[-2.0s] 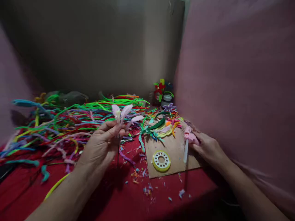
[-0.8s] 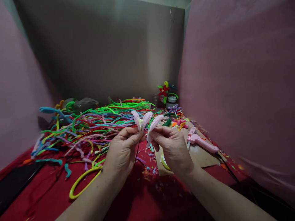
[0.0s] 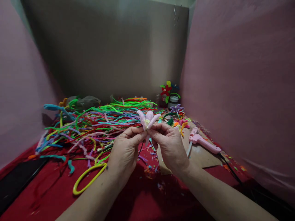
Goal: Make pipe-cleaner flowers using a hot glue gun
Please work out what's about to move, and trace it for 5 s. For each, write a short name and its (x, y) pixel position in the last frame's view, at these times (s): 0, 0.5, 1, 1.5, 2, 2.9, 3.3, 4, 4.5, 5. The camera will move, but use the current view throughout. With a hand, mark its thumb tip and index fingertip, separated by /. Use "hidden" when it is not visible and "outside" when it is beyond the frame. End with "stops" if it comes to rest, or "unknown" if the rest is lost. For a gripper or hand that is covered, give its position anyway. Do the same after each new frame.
pink pipe-cleaner flower: (147, 122) (149, 124) (150, 125) (151, 128) (151, 128) (142, 119) (142, 120) (154, 128) stops
pink pipe-cleaner petal: (154, 120) (157, 121) (160, 123) (159, 122) (159, 122) (148, 115) (148, 116) (160, 125) stops
left hand: (149, 133)/(144, 133) (150, 136)/(145, 133) (151, 134)/(147, 134) (153, 139)/(152, 133) (157, 139)/(158, 138) (148, 130)/(146, 129) (148, 131)/(147, 131) (159, 140)/(159, 141) stops
right hand: (149, 130)/(149, 132) (148, 131)/(147, 130) (151, 133)/(150, 133) (153, 138)/(154, 136) (154, 138)/(154, 136) (172, 130)/(170, 129) (172, 123)/(170, 124) (163, 142)/(158, 138) (165, 125)/(165, 131) (165, 129)/(167, 129)

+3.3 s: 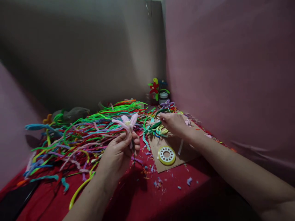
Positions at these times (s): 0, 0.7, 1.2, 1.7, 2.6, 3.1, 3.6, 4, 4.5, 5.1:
pink pipe-cleaner flower: (128, 124) (141, 130) (142, 130) (142, 130) (133, 126) (123, 123) (114, 123) (116, 123) (120, 123) (121, 123)
pink hot glue gun: (187, 122) (187, 122) (187, 122) (187, 122) (189, 129) (180, 104) (164, 107) (159, 118) (157, 122) (156, 123)
pink pipe-cleaner petal: (134, 119) (147, 125) (147, 125) (148, 126) (139, 122) (127, 117) (118, 117) (120, 117) (124, 118) (125, 118)
pink pipe-cleaner petal: hidden hidden (152, 132) (152, 136) (148, 126) (137, 121) (127, 119) (130, 121) (133, 122) (133, 122)
left hand: (135, 135)/(135, 135) (147, 141)/(148, 142) (147, 140)/(151, 143) (146, 140)/(150, 143) (140, 136)/(140, 135) (129, 132)/(130, 132) (122, 129)/(121, 130) (123, 130)/(123, 130) (126, 131)/(126, 132) (128, 131)/(127, 131)
right hand: (163, 120)/(161, 121) (154, 141)/(149, 139) (153, 124)/(154, 130) (153, 129)/(155, 128) (195, 133)/(190, 124) (176, 112)/(176, 114) (165, 117)/(165, 123) (160, 128)/(166, 136) (158, 133)/(162, 139) (158, 134)/(162, 140)

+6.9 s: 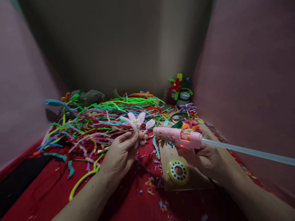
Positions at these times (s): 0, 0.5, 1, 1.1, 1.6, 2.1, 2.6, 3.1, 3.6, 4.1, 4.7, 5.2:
pink pipe-cleaner flower: (135, 123) (135, 123) (130, 121) (130, 121) (133, 122) (143, 129) (143, 127) (149, 132) (153, 135) (155, 135) (158, 137) (157, 140)
pink hot glue gun: (182, 138) (182, 138) (187, 136) (188, 135) (211, 145) (214, 151) stops
pink pipe-cleaner petal: (141, 118) (141, 117) (135, 115) (136, 115) (140, 116) (151, 123) (149, 121) hidden hidden hidden hidden hidden
pink pipe-cleaner petal: (150, 125) (150, 124) (146, 120) (146, 121) (151, 122) (163, 132) (170, 130) (165, 134) (165, 135) (165, 136) (169, 136) (171, 141)
left hand: (142, 134)/(141, 134) (142, 135)/(142, 134) (137, 132)/(137, 132) (136, 132)/(137, 131) (139, 133)/(138, 133) (149, 148)/(149, 145) (150, 141)/(154, 142) (152, 144)/(156, 153) (157, 146)/(157, 161) (157, 147)/(160, 156) (158, 151)/(162, 155) (159, 154)/(159, 163)

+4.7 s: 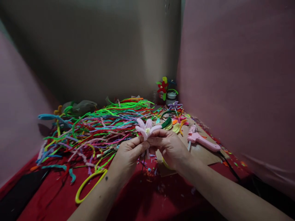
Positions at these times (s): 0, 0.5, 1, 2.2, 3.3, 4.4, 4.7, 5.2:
pink pipe-cleaner flower: (147, 131) (147, 133) (146, 135) (131, 123) (129, 122) (134, 124) (134, 125) (129, 122)
pink pipe-cleaner petal: (155, 128) (158, 132) (156, 136) (139, 119) (136, 118) (144, 122) (144, 123) (137, 120)
peach pipe-cleaner petal: hidden hidden hidden (162, 105) (163, 108) (149, 133) (151, 131) (150, 134)
left hand: (150, 142)/(153, 146) (150, 145)/(151, 152) (148, 146)/(147, 156) (136, 133)/(137, 137) (136, 131)/(136, 132) (141, 135)/(142, 139) (140, 136)/(141, 137) (137, 132)/(137, 135)
right hand: (147, 140)/(150, 140) (150, 142)/(149, 142) (151, 142)/(150, 145) (162, 112)/(162, 112) (163, 112)/(163, 115) (153, 129)/(152, 129) (154, 129)/(154, 125) (151, 134)/(153, 131)

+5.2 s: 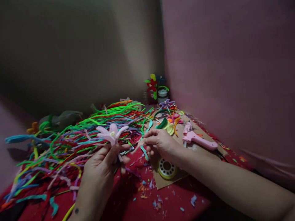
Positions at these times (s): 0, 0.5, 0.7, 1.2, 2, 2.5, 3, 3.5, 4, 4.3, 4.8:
pink pipe-cleaner flower: (113, 134) (115, 135) (115, 135) (116, 135) (114, 135) (113, 135) (113, 134) (108, 135) (109, 135) (110, 134) (122, 136)
pink pipe-cleaner petal: (122, 130) (124, 131) (125, 130) (126, 130) (124, 130) (123, 129) (123, 129) (118, 128) (119, 128) (120, 128) (132, 134)
peach pipe-cleaner petal: (140, 143) (145, 144) (145, 145) (145, 145) (145, 144) (146, 143) (144, 143) (140, 147) (136, 150) (134, 153) (133, 156)
dark green pipe-cleaner leaf: (162, 124) (162, 124) (156, 128) (154, 121) (156, 123) stops
left hand: (122, 145)/(125, 147) (124, 146)/(128, 148) (124, 146)/(128, 148) (123, 147)/(128, 149) (123, 146)/(124, 151) (123, 145)/(124, 148) (122, 146)/(121, 150) (120, 146)/(120, 146) (120, 146)/(120, 149) (121, 145)/(122, 148) (129, 149)/(131, 154)
right hand: (142, 142)/(143, 139) (167, 125)/(160, 126) (166, 124)/(163, 125) (165, 118)/(160, 119) (156, 134)/(148, 132) (154, 138)/(149, 135) (156, 137)/(146, 132) (144, 144)/(143, 143) (143, 143)/(144, 144) (140, 151)/(138, 155) (134, 156)/(137, 154)

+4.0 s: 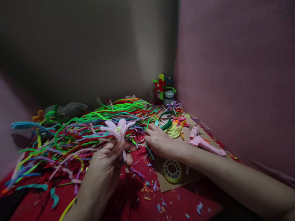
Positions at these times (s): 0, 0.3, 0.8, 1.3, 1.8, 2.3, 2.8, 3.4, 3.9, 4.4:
pink pipe-cleaner flower: (118, 130) (119, 130) (131, 133) (131, 134) (130, 134) (133, 134) (138, 137) (142, 140) (145, 141) (146, 142)
pink pipe-cleaner petal: (129, 125) (130, 125) (140, 131) (141, 131) (140, 130) (143, 131) (148, 135) (153, 137) (155, 140) (156, 142)
peach pipe-cleaner petal: (143, 149) (140, 151) (142, 155) (144, 150) (146, 147) (148, 147) (152, 149) (154, 147) (155, 146) hidden
left hand: (129, 143)/(128, 146) (130, 142)/(130, 145) (137, 147)/(138, 152) (138, 147)/(139, 154) (138, 148)/(138, 153) (140, 149)/(139, 154) (143, 149)/(146, 156) (146, 150)/(153, 159) (147, 151)/(152, 161) (149, 154)/(154, 161)
right hand: (148, 142)/(148, 143) (147, 150)/(144, 154) (144, 155)/(145, 154) (150, 148)/(149, 144) (153, 146)/(150, 139) (154, 148)/(151, 143) (152, 151)/(150, 145) (154, 153)/(155, 151) (154, 151)/(156, 149) (154, 152)/(153, 153)

